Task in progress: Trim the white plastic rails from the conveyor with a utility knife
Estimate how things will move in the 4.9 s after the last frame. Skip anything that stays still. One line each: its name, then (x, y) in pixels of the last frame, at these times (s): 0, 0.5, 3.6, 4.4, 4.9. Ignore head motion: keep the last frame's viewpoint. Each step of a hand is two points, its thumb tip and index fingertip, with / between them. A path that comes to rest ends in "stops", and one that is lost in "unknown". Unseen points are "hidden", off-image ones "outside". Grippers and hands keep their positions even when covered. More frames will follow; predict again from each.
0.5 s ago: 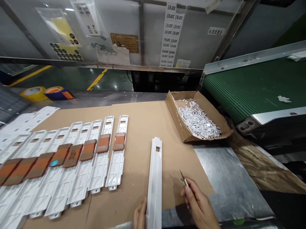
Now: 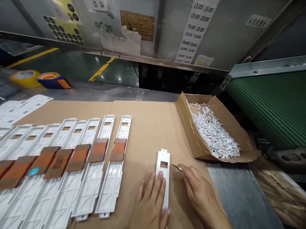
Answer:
white plastic rail: (162, 191) (160, 193) (161, 193) (160, 194) (162, 202)
utility knife: (181, 170) (171, 173) (168, 138) (172, 192) (205, 191)
left hand: (163, 206)/(165, 183) (160, 202)/(163, 195) (160, 204)/(163, 196) (159, 205)/(163, 196) (170, 222)/(174, 217)
right hand: (186, 174)/(178, 166) (176, 175)/(172, 170) (162, 162)/(166, 163) (169, 180)/(167, 184) (201, 195)/(196, 182)

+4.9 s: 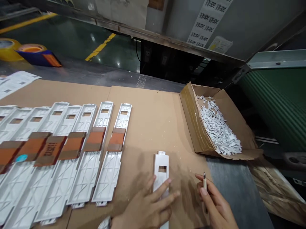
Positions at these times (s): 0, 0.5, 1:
white plastic rail: (161, 194) (158, 187) (152, 191)
utility knife: (205, 186) (184, 183) (162, 181)
left hand: (169, 214)/(173, 209) (152, 213)/(163, 191) (156, 220)/(156, 192)

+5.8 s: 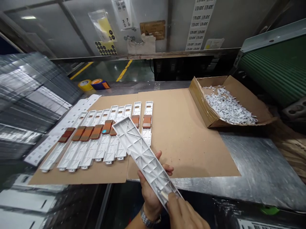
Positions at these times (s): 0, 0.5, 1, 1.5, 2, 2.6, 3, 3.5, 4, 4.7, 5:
white plastic rail: (149, 167) (146, 169) (152, 174) (162, 214) (160, 219) (156, 219) (154, 216) (154, 207) (156, 194) (150, 197) (149, 195)
utility knife: hidden hidden (176, 194) (178, 201) (176, 201) (174, 197) (171, 196) (181, 178) (158, 169) (162, 168) (166, 186)
left hand: (139, 169)/(158, 153) (136, 172)/(154, 154) (143, 161)/(160, 153) (169, 189)/(191, 222) (169, 192)/(190, 228) (168, 190)/(187, 224) (164, 189)/(182, 220) (160, 181)/(175, 200) (155, 173)/(158, 182) (154, 173)/(166, 180) (151, 172)/(164, 177)

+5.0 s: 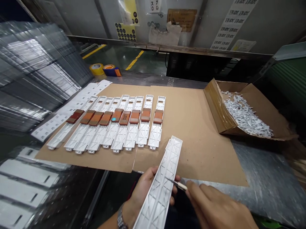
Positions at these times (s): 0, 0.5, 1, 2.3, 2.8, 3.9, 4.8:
white plastic rail: (159, 191) (160, 193) (158, 193) (37, 162) (70, 140) (83, 146) (78, 152)
utility knife: (181, 186) (170, 189) (173, 188) hidden hidden hidden hidden
orange block with brown tape: (87, 117) (87, 117) (87, 117) (87, 117) (88, 125) (71, 139) (76, 152)
left hand: (161, 168)/(177, 176) (164, 170)/(177, 177) (161, 169)/(176, 176) (42, 156)/(43, 151) (61, 124)/(74, 128) (64, 133)/(81, 130) (78, 152)/(84, 139)
right hand: (194, 194)/(186, 191) (185, 196)/(177, 184) (191, 198)/(179, 184) (79, 135)/(79, 128) (87, 120)/(91, 113) (84, 148)/(58, 127) (75, 123)/(84, 124)

